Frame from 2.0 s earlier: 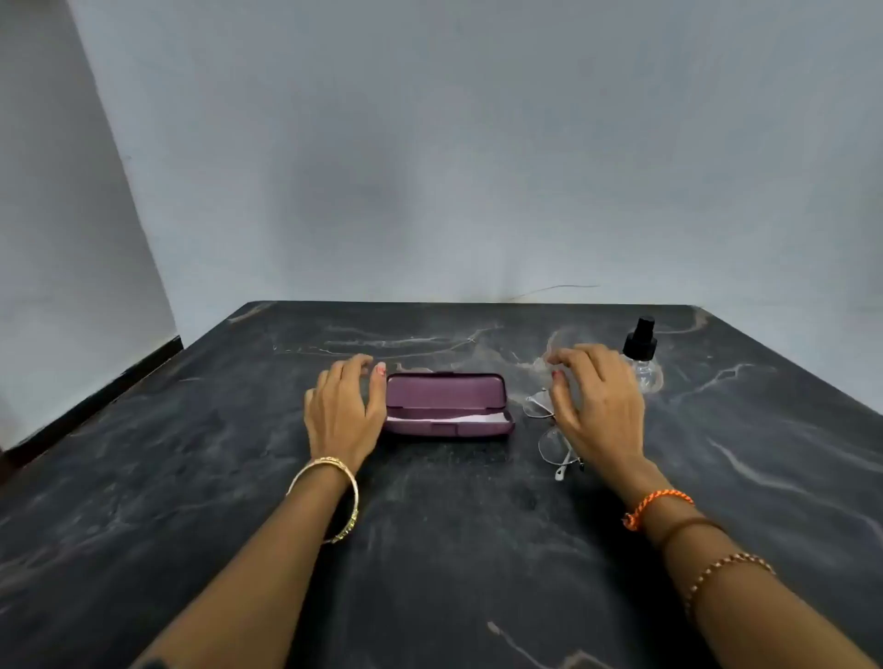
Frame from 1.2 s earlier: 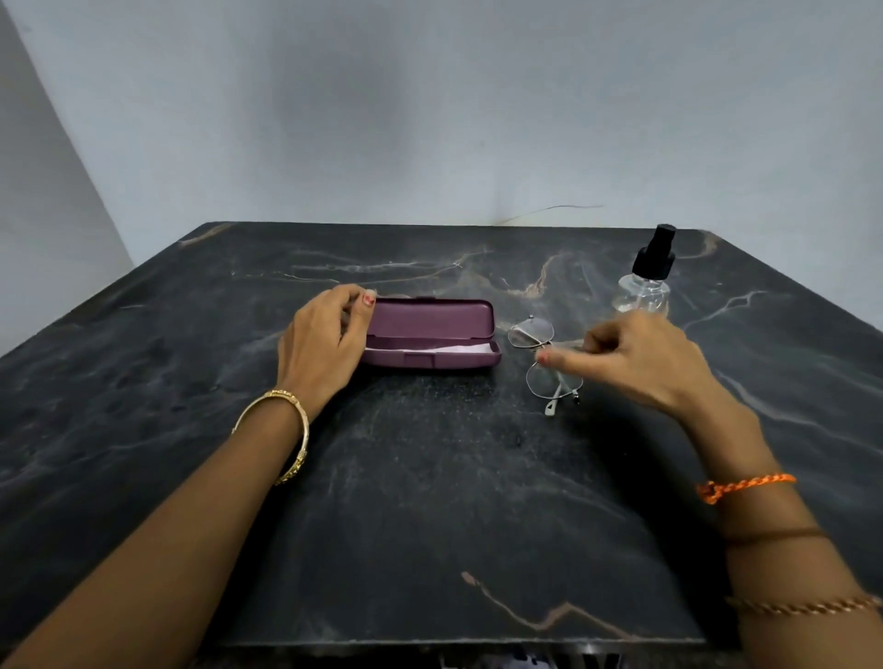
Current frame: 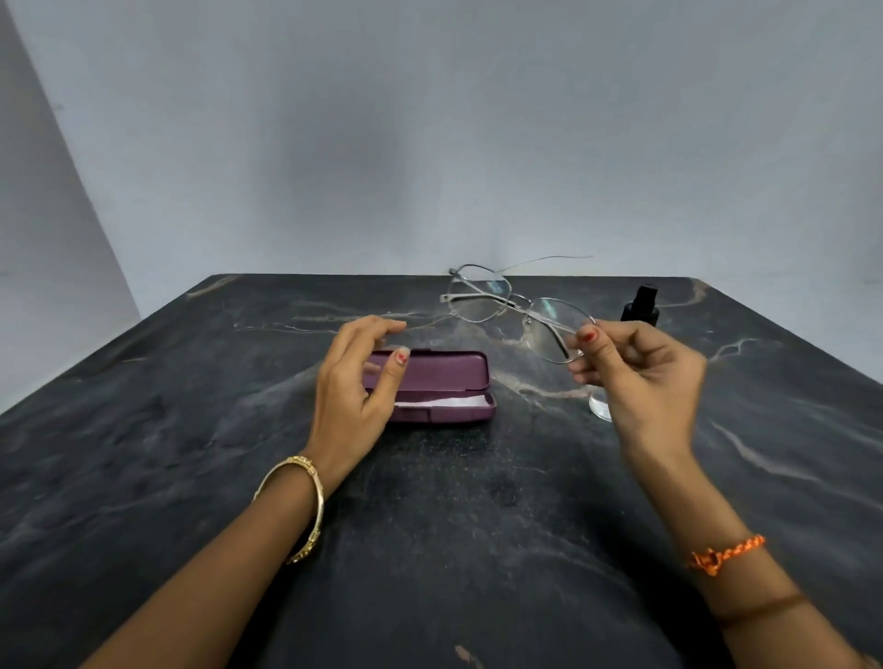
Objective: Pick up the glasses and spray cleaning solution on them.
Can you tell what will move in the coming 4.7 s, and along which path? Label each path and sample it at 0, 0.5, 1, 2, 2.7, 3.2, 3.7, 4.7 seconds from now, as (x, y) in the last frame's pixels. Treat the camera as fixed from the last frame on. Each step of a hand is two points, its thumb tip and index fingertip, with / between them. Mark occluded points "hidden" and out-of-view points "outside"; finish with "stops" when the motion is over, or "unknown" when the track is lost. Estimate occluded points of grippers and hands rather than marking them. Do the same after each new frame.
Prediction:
metal-framed glasses: (519, 306) (474, 339) (476, 340) (495, 330) (544, 339) (542, 239) (552, 288) (549, 284)
clear spray bottle with black nozzle: (629, 338) (629, 338) (629, 338) (629, 338) (629, 338) (629, 338) (636, 339) (597, 343)
left hand: (402, 348)/(409, 320) (387, 328)/(399, 315) (382, 334)/(399, 325) (401, 329)/(405, 314) (450, 316)/(443, 282) (476, 223)/(472, 204) (494, 265)/(497, 262) (497, 269)/(497, 269)
right hand: (578, 325)/(580, 328) (560, 340)/(536, 336) (571, 335)/(543, 338) (600, 320)/(581, 321) (666, 321)/(658, 293) (587, 346)/(637, 271) (604, 340)/(642, 267) (564, 337)/(588, 270)

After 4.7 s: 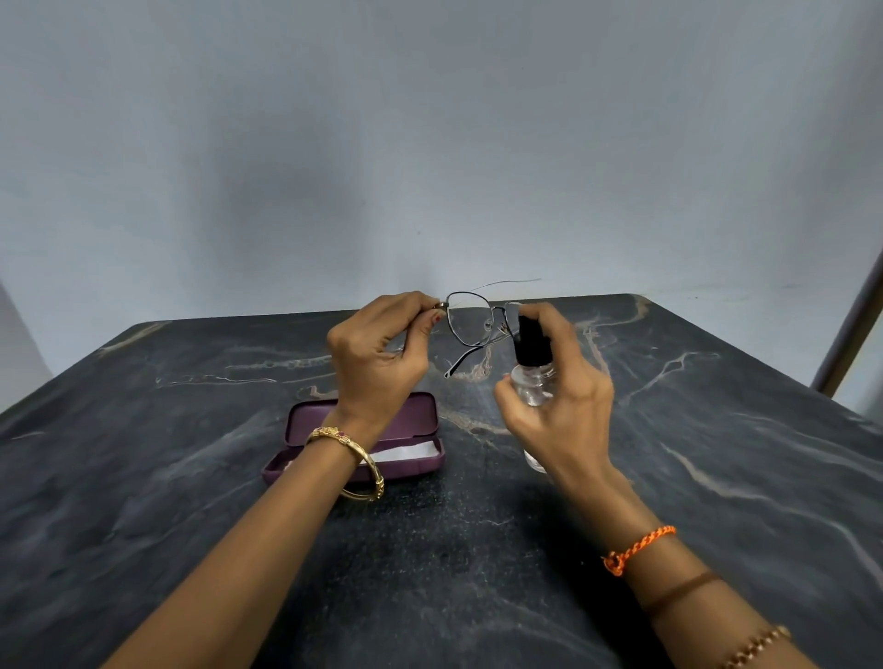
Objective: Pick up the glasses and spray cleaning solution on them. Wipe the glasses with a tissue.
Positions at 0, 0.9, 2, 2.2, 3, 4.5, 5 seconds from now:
metal-framed glasses: (487, 320) (495, 319) (473, 289) (461, 284) (243, 302) (293, 289) (348, 314)
clear spray bottle with black nozzle: (534, 386) (571, 373) (561, 380) stops
white tissue: (393, 454) (393, 454) (393, 454) (393, 454) (393, 454) (409, 409) (459, 340)
left hand: (431, 308)/(431, 308) (432, 306)/(432, 302) (403, 288)/(386, 259) (388, 270)/(373, 244) (163, 326)/(157, 319) (205, 318)/(197, 313) (275, 332)/(261, 317)
right hand: (506, 374)/(523, 305) (543, 354)/(591, 286) (520, 367)/(578, 307) (535, 348)/(594, 300) (400, 428)/(409, 430) (428, 372)/(413, 384) (492, 321)/(468, 320)

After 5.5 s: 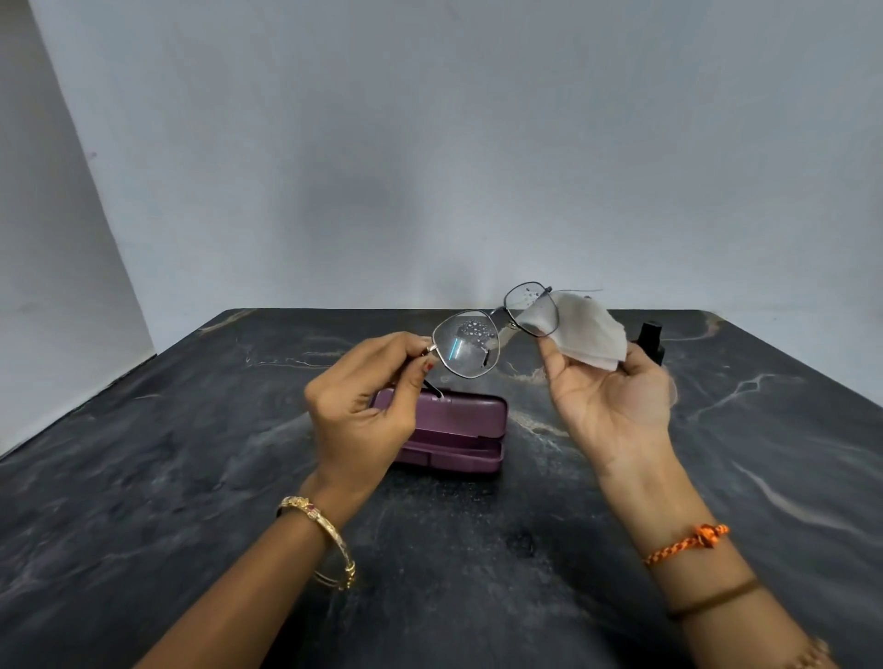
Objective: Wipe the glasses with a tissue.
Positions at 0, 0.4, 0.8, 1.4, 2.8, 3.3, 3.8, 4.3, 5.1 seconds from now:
metal-framed glasses: (497, 326) (517, 341) (515, 355) (527, 367) (513, 365) (503, 364) (504, 367) (495, 361) (509, 373)
white tissue: (579, 328) (557, 337) (537, 337) (559, 334) (564, 355) (545, 370) (554, 356) (550, 367) (554, 359)
left hand: (425, 349)/(425, 327) (437, 368)/(438, 358) (437, 377)/(435, 367) (447, 388)/(454, 379) (413, 373)/(429, 363) (403, 370)/(421, 360) (406, 380)/(434, 371) (390, 350)/(411, 349) (418, 380)/(432, 378)
right hand: (598, 327)/(574, 299) (563, 324)/(561, 321) (558, 320)/(550, 327) (577, 309)/(577, 311) (573, 316)/(562, 329) (543, 362)/(529, 346) (556, 324)/(549, 332) (548, 356)/(540, 348) (550, 344)/(537, 339)

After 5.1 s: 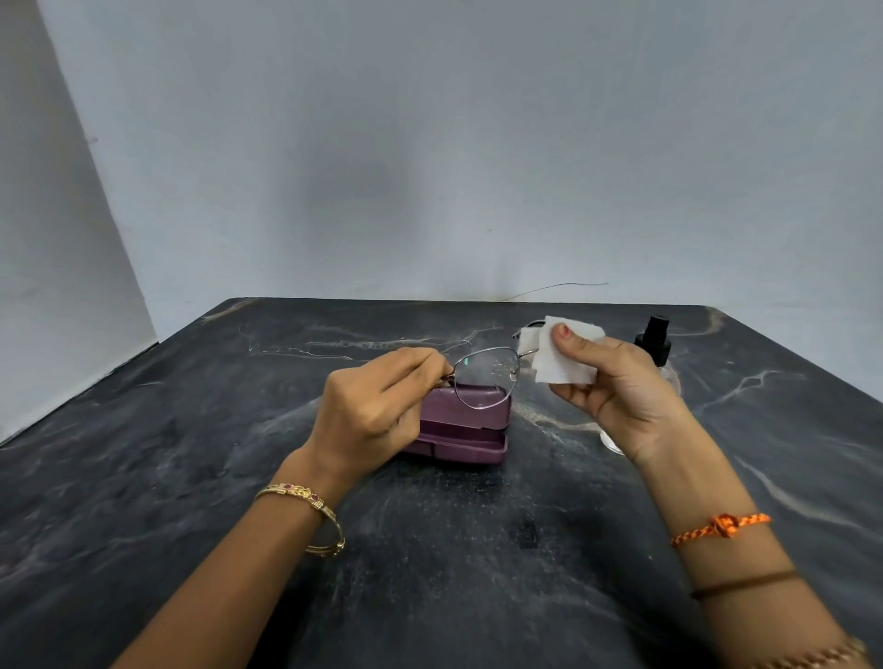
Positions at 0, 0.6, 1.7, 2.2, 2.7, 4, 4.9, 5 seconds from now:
metal-framed glasses: (515, 364) (507, 362) (501, 347) (502, 353) (507, 358) (439, 273) (492, 346) (482, 349)
white tissue: (559, 352) (551, 349) (561, 345) (560, 345) (557, 349) (535, 349) (494, 350) (483, 354)
left hand: (424, 370)/(438, 368) (418, 368)/(431, 366) (398, 351)/(414, 346) (401, 362)/(425, 354) (414, 363)/(428, 364) (356, 300)/(336, 272) (420, 352)/(426, 348) (410, 349)/(416, 345)
right hand: (557, 336)/(543, 331) (549, 335)/(539, 326) (558, 330)/(546, 320) (551, 327)/(542, 319) (545, 326)/(543, 325) (563, 317)/(533, 329) (528, 323)/(478, 323) (516, 330)/(467, 329)

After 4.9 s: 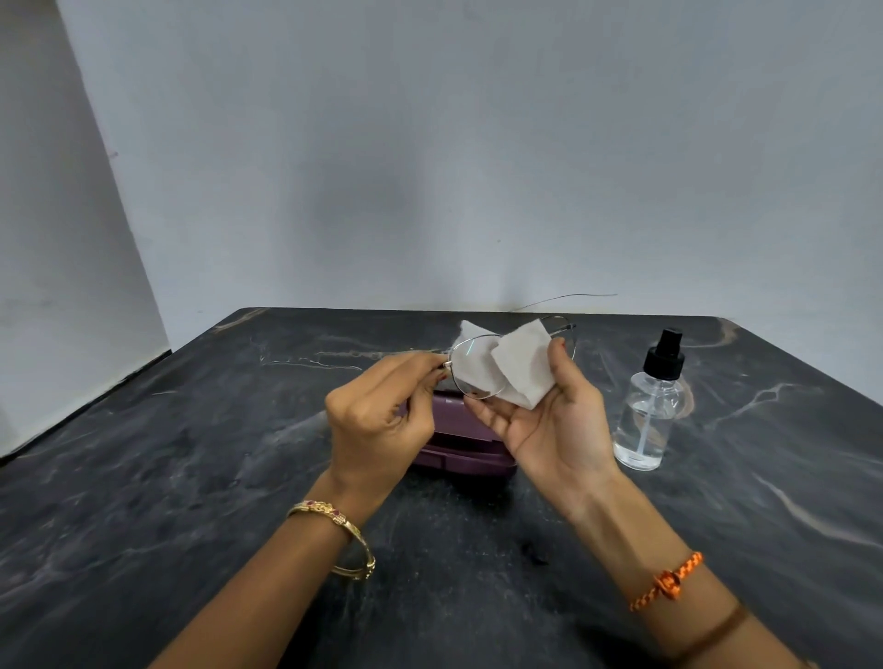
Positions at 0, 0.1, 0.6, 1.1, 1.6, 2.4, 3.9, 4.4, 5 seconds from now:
metal-framed glasses: (504, 359) (493, 362) (518, 372) (513, 371) (521, 369) (530, 363) (534, 357) stops
white tissue: (505, 363) (495, 367) (500, 376) (490, 381) (495, 373) (499, 373) (510, 364) (506, 373) (500, 381)
left hand: (432, 364)/(437, 361) (422, 362)/(428, 357) (430, 381)/(447, 373) (422, 373)/(440, 363) (431, 374)/(443, 364) (437, 375)/(445, 366) (451, 379)/(457, 374) (445, 379)/(455, 369) (441, 378)/(452, 373)
right hand: (540, 336)/(489, 336) (527, 342)/(478, 342) (495, 354)/(470, 347) (486, 361)/(468, 342) (499, 354)/(465, 349) (505, 358)/(491, 350) (515, 349)/(497, 347) (509, 352)/(503, 365) (480, 378)/(478, 363)

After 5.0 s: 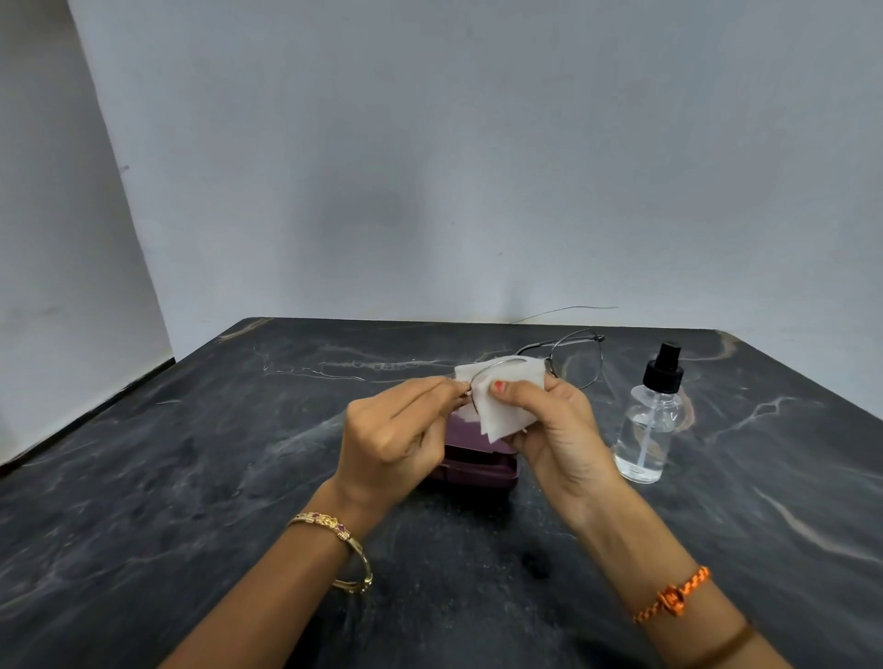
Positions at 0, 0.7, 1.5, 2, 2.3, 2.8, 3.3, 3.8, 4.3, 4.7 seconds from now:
metal-framed glasses: (538, 370) (528, 364) (528, 368) (532, 364) (532, 361) (534, 368) (527, 362) (522, 356) (493, 346) (486, 346)
white tissue: (501, 393) (494, 390) (491, 396) (498, 390) (511, 391) (498, 400) (512, 382) (493, 397) (512, 401) (542, 408)
left hand: (443, 390)/(454, 385) (431, 385)/(442, 375) (428, 387)/(444, 377) (431, 386)/(445, 378) (435, 382)/(446, 374) (431, 382)/(448, 376) (444, 395)/(461, 389) (422, 377)/(433, 369) (401, 352)/(409, 342) (395, 352)/(398, 335)
right hand: (482, 390)/(480, 375) (491, 381)/(480, 371) (482, 391)/(463, 371) (497, 373)/(473, 373) (521, 364)/(510, 364) (484, 384)/(468, 387) (509, 369)/(500, 354) (496, 379)/(475, 384) (496, 375)/(496, 383) (532, 388)/(537, 379)

